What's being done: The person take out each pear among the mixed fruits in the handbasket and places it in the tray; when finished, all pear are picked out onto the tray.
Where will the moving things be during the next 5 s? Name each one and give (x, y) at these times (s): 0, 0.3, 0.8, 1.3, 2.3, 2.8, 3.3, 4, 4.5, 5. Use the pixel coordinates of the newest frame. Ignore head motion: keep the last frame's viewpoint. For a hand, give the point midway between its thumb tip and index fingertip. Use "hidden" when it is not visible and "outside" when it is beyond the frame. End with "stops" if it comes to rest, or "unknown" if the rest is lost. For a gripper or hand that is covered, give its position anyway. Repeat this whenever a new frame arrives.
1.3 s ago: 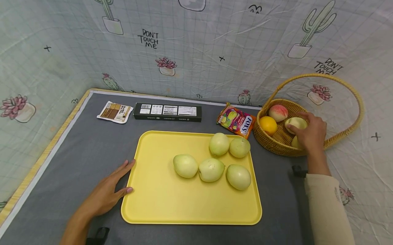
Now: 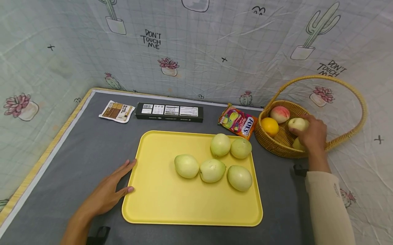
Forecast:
pale green pear: (298, 126) (299, 124) (297, 116) (274, 113) (221, 124) (202, 135) (195, 140) (195, 142) (196, 153) (196, 153)
right hand: (297, 122) (299, 120) (295, 114) (271, 112) (217, 128) (198, 137) (189, 141) (189, 141) (197, 138) (222, 130)

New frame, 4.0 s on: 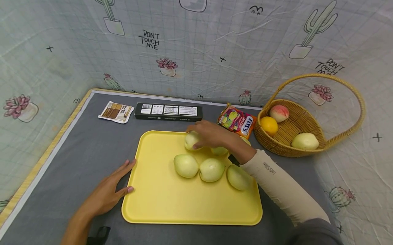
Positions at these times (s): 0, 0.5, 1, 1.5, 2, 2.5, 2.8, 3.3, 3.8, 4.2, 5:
pale green pear: (194, 142) (195, 153) stops
pale green pear: (305, 142) (305, 142) (305, 142) (305, 142) (305, 142) (306, 141) (305, 141) (297, 134) (293, 130) (292, 130) (283, 120)
right hand: (188, 141) (196, 138) (221, 130) (255, 126) (286, 129) (298, 130) (298, 131) (295, 131) (289, 129) (289, 127) (280, 119)

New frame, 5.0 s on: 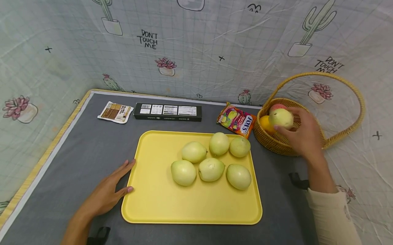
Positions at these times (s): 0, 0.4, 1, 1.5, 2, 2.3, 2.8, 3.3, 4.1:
pale green pear: (281, 119) (264, 120) (239, 123) (216, 127) (191, 131) (177, 135) (156, 144) (148, 153) (160, 155)
right hand: (280, 118) (261, 118) (237, 123) (211, 127) (186, 131) (172, 136) (150, 145) (142, 153) (154, 154)

